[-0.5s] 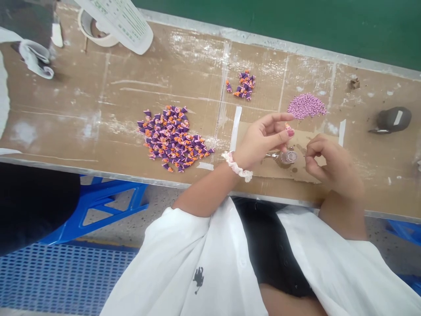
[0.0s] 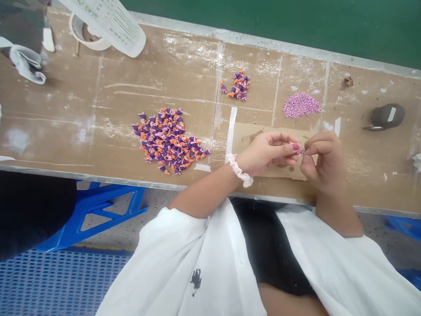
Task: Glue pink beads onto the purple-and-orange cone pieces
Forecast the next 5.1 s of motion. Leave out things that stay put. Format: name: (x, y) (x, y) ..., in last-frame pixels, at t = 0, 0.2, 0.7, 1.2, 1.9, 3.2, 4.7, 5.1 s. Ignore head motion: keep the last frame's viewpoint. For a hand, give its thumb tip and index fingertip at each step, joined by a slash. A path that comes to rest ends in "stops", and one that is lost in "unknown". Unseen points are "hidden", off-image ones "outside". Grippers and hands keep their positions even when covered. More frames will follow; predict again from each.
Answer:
thin wooden applicator stick: (306, 151) (306, 151) (302, 153) (308, 123) (298, 119) (303, 150) stops
purple-and-orange cone piece: (299, 150) (299, 151) (296, 152) (257, 98) hidden (255, 94) stops
left hand: (306, 146)/(296, 147) (307, 148)/(297, 148) (305, 149)/(293, 147) (266, 98)/(262, 99) (268, 101)/(264, 97) (310, 148)/(293, 153) (307, 151)/(293, 153) (298, 153)/(292, 155)
right hand: (302, 154)/(308, 159) (301, 154)/(307, 158) (297, 155)/(302, 159) (312, 126)/(314, 126) (299, 120)/(298, 122) (296, 152)/(301, 152) (298, 150)/(302, 149) (298, 151)/(304, 155)

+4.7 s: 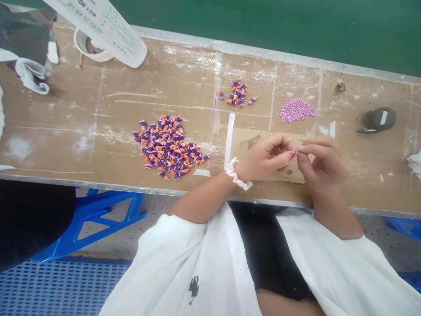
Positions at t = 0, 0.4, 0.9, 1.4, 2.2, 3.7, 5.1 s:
thin wooden applicator stick: (300, 151) (300, 154) (301, 154) (293, 155) (296, 154) (291, 157) (305, 156)
purple-and-orange cone piece: (294, 153) (294, 156) (293, 152) hidden hidden (185, 116) (185, 116)
purple-and-orange cone piece: hidden hidden hidden hidden hidden (271, 118) (298, 153)
left hand: (302, 155)/(290, 157) (294, 157)/(288, 159) (299, 154)/(289, 155) (218, 121)/(219, 122) (181, 113)/(183, 112) (272, 114)/(277, 111) (309, 154)/(295, 154)
right hand: (295, 154)/(298, 153) (295, 155)/(300, 159) (301, 157)/(308, 162) (295, 155)/(300, 163) (300, 154)/(303, 163) (295, 162)/(299, 167) (302, 158)/(307, 163)

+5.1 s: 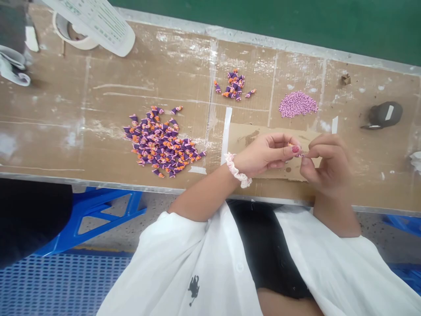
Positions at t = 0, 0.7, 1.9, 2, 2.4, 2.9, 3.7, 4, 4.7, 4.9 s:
thin wooden applicator stick: (305, 154) (301, 154) (305, 138) (309, 133) (312, 118) (312, 115) (311, 117) (312, 116) (319, 117) (324, 113)
purple-and-orange cone piece: (177, 110) (177, 110) (177, 110) (177, 110) (177, 110) (206, 97) (206, 103) (203, 104) (240, 119) (252, 124)
purple-and-orange cone piece: (298, 151) (294, 153) (245, 100) stops
left hand: (310, 152)/(295, 152) (309, 160)/(292, 154) (174, 114)/(174, 109) (176, 114)/(178, 112) (187, 108)/(190, 105) (207, 103)/(208, 94) (204, 108)/(208, 107) (203, 107)/(204, 104) (202, 111)/(199, 108) (208, 108)/(206, 109)
right hand: (302, 156)/(308, 161) (297, 156)/(301, 162) (309, 142)/(305, 146) (315, 135)/(310, 139) (314, 127)/(313, 126) (312, 122)/(308, 117) (311, 123)/(310, 124) (313, 123)/(311, 122) (317, 117)/(322, 120) (324, 116)/(333, 118)

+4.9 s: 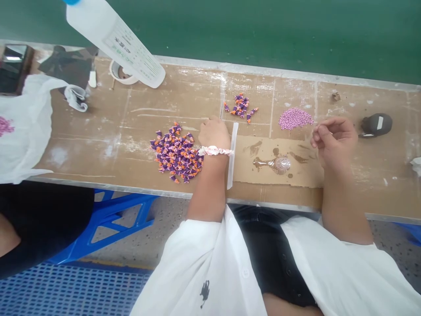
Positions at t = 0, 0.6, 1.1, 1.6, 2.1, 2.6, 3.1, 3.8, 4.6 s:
thin wooden applicator stick: (316, 125) (300, 142) (297, 145) (299, 149) (302, 153) (300, 154) (303, 156) (290, 163) (299, 156)
purple-and-orange cone piece: (253, 135) (292, 148) (291, 150) (294, 150) (297, 154) (296, 155) (298, 155) (276, 129) (286, 146)
left hand: (218, 124)/(216, 125) (292, 147)/(293, 148) (288, 150)/(290, 153) (300, 152)/(294, 154) (302, 155)/(296, 156) (296, 156)/(297, 158) (297, 157)/(298, 157) (279, 129)/(276, 131) (299, 146)/(291, 149)
right hand: (316, 127)/(325, 128) (298, 150)/(308, 139) (293, 153)/(299, 142) (296, 153)/(299, 154) (298, 155)/(303, 158) (296, 157)/(301, 160) (301, 159)/(306, 163) (294, 167)/(299, 172) (303, 155)/(308, 162)

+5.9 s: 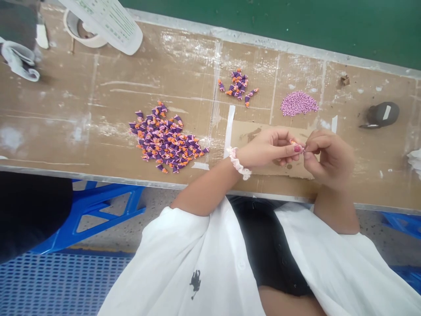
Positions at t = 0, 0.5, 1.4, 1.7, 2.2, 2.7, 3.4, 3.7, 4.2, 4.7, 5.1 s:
thin wooden applicator stick: (305, 149) (314, 153) (307, 158) (310, 152) (309, 151) (298, 150) (308, 148) (309, 149) (326, 131) (311, 138) (316, 112)
purple-and-orange cone piece: (297, 147) (306, 152) (300, 155) (301, 149) (298, 145) (239, 91) hidden hidden hidden hidden hidden
purple-and-orange cone piece: hidden hidden hidden hidden hidden hidden hidden hidden (311, 125) (306, 137) (286, 109)
left hand: (311, 148)/(297, 151) (314, 152)/(308, 155) (318, 156)/(300, 160) (311, 152)/(302, 151) (308, 148)/(302, 145) (242, 88)/(237, 76) (180, 124)/(176, 125) (177, 118)/(180, 120) (307, 131)/(305, 135) (310, 138)/(301, 137) (295, 110)/(281, 109)
right hand: (303, 152)/(309, 157) (313, 155)/(319, 158) (302, 161)/(308, 166) (301, 158)/(310, 161) (303, 156)/(311, 160) (296, 155)/(307, 166) (312, 157)/(310, 164) (312, 157)/(310, 161) (315, 143)/(331, 128) (310, 141)/(304, 135) (320, 124)/(314, 111)

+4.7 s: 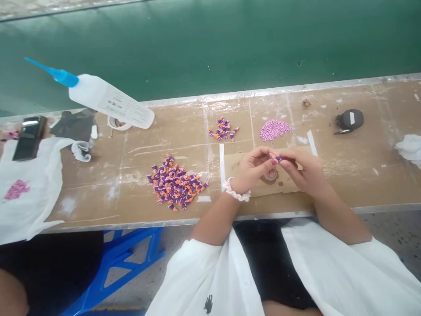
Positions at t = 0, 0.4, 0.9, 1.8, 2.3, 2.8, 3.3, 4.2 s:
thin wooden applicator stick: (282, 158) (292, 130) (296, 130) (293, 129) (291, 130) (295, 131) (281, 151) (277, 157)
purple-and-orange cone piece: (277, 159) (252, 144) (248, 142) (254, 143) (254, 143) (270, 152) (274, 156) (270, 160)
left hand: (277, 161)/(274, 160) (255, 145)/(251, 143) (250, 143)/(243, 136) (256, 145)/(256, 142) (257, 144)/(257, 142) (276, 155)/(273, 154) (277, 157)/(278, 156) (273, 161)/(275, 163)
right hand: (282, 160)/(277, 157) (299, 138)/(291, 130) (303, 136)/(294, 132) (299, 136)/(292, 136) (293, 136)/(290, 136) (292, 132)/(297, 135) (283, 148)/(289, 144) (277, 161)/(278, 155)

